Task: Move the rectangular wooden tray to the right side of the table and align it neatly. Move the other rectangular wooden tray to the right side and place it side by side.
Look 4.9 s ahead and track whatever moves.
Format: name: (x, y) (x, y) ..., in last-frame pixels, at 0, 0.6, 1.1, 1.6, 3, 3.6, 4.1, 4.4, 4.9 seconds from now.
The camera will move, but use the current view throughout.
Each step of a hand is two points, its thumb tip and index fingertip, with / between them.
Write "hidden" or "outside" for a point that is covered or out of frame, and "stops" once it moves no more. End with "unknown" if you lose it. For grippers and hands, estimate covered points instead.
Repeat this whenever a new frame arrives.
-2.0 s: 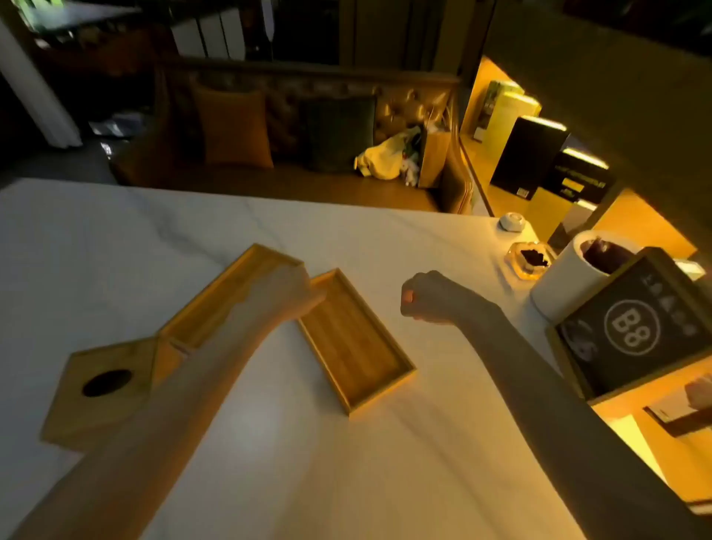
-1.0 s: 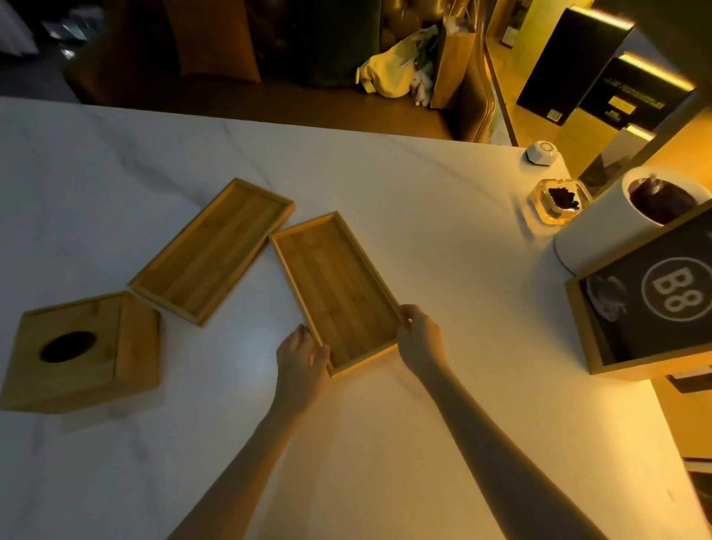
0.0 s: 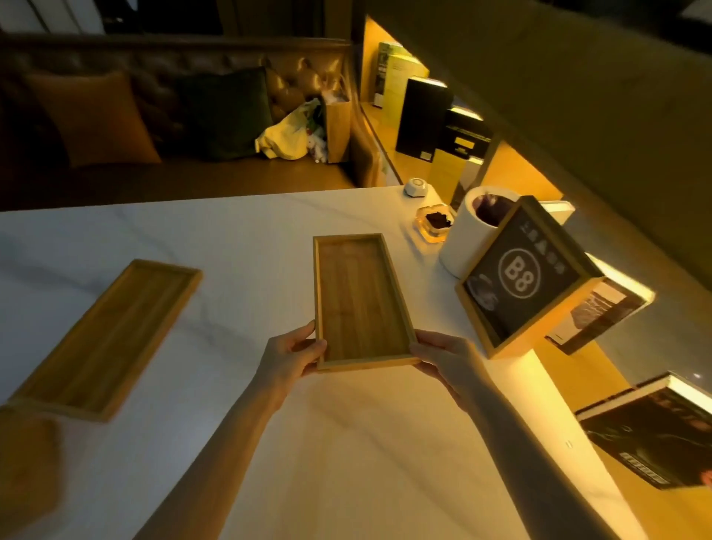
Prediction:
rectangular wooden tray: (359, 299) (418, 295) (420, 298) (419, 300) (426, 303) stops
left hand: (323, 341)/(318, 323) (387, 324)/(378, 309) (393, 329)/(381, 312) (398, 332)/(390, 318) (417, 366)/(406, 329) (418, 371)/(408, 332) (372, 337)/(369, 333) (250, 315)/(253, 317) (72, 337)/(62, 311)
right hand: (410, 345)/(408, 334) (460, 335)/(460, 329) (466, 338)/(466, 328) (470, 338)/(471, 328) (445, 377)/(462, 348) (448, 378)/(463, 351) (413, 338)/(416, 344) (297, 307)/(303, 314) (143, 347)/(160, 321)

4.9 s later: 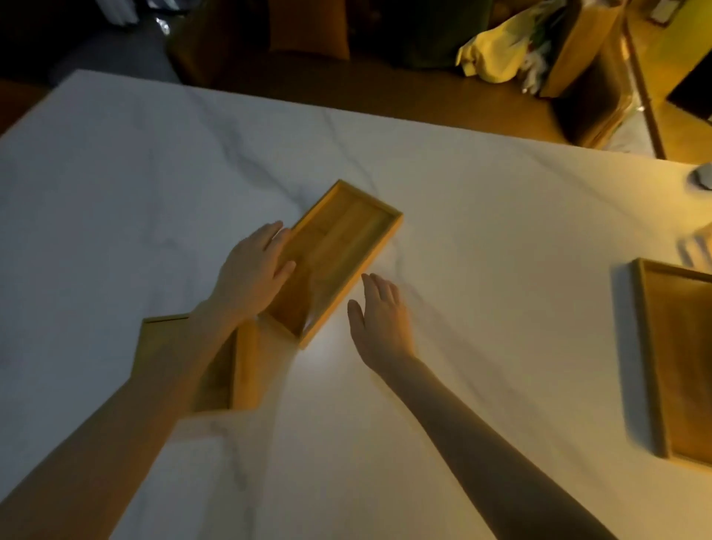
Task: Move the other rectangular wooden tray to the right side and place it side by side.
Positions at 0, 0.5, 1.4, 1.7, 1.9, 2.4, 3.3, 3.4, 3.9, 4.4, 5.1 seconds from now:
rectangular wooden tray: (324, 259) (329, 261) (447, 270) (544, 293) (577, 313) (582, 326) (571, 327) (572, 327) (589, 332) (590, 335) (598, 343)
left hand: (291, 258)/(285, 225) (278, 264)/(277, 279) (386, 290)/(389, 271) (486, 323)/(483, 297) (519, 340)/(515, 317) (529, 349)/(524, 326) (520, 353)/(509, 326) (520, 355)/(511, 328) (536, 420)/(511, 364) (524, 416)/(520, 367) (548, 437)/(543, 388)
right hand: (353, 295)/(367, 268) (323, 304)/(347, 279) (497, 326)/(495, 288) (603, 364)/(600, 320) (641, 386)/(635, 343) (640, 394)/(640, 356) (636, 393)/(620, 377) (635, 396)/(622, 380) (585, 457)/(623, 426) (597, 466)/(635, 435) (630, 484)/(652, 443)

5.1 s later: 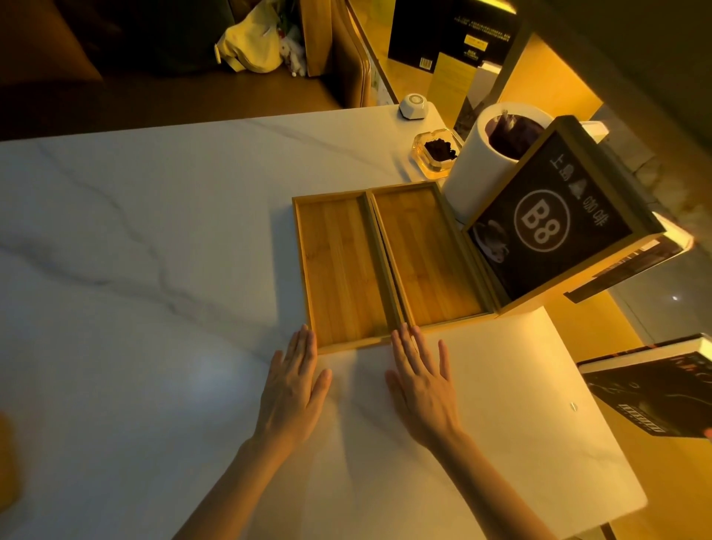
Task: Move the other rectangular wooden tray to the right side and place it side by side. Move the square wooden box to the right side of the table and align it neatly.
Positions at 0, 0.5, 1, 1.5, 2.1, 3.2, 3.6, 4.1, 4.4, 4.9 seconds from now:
square wooden box with oval hole: (8, 462) (8, 462) (8, 462) (8, 462) (8, 462) (62, 365) (185, 293) (325, 303) (376, 337) (425, 371)
left hand: (325, 364)/(306, 327) (329, 365)/(310, 327) (331, 365)/(313, 324) (208, 353)/(213, 369) outside outside (75, 378)/(14, 363) (301, 401)/(238, 346) (390, 451)/(320, 378) (468, 490)/(399, 413)
right hand: (388, 367)/(395, 328) (392, 367)/(400, 328) (392, 361)/(398, 326) (288, 336)/(303, 339) outside outside/(2, 310) (130, 341)/(155, 280) (339, 358)/(377, 284) (413, 386)/(443, 318) (478, 414)/(498, 351)

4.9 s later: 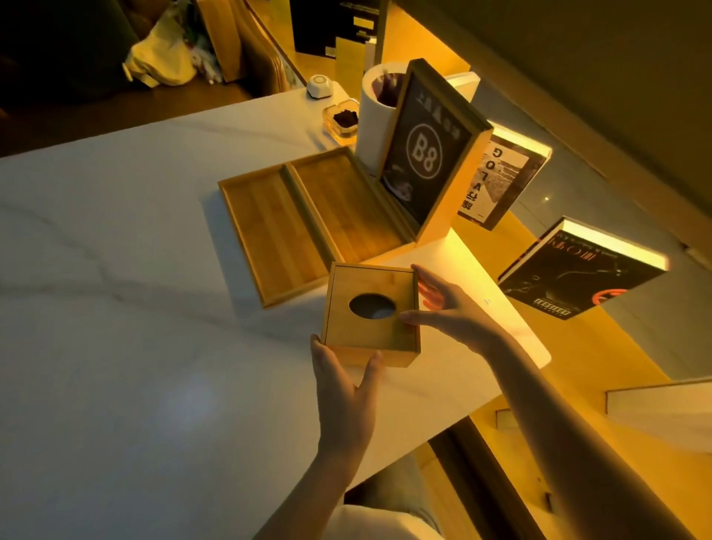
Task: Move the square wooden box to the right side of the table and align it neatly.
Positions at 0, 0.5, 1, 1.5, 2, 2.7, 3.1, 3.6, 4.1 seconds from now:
square wooden box with oval hole: (372, 312) (381, 314) (383, 311) (377, 308) (377, 303) (385, 298) (414, 284) (443, 268) (457, 256)
left hand: (383, 353)/(330, 322) (391, 360)/(339, 324) (391, 390)/(355, 334) (348, 342)/(332, 287) (348, 331)/(335, 270) (363, 335)/(349, 275) (388, 316)/(385, 259) (424, 295)/(418, 241) (443, 283)/(434, 234)
right hand: (395, 310)/(408, 261) (403, 302)/(412, 265) (437, 264)/(419, 257) (428, 307)/(430, 293) (421, 315)/(430, 304) (377, 337)/(404, 299) (412, 315)/(434, 280) (447, 295)/(464, 264) (467, 279)/(480, 250)

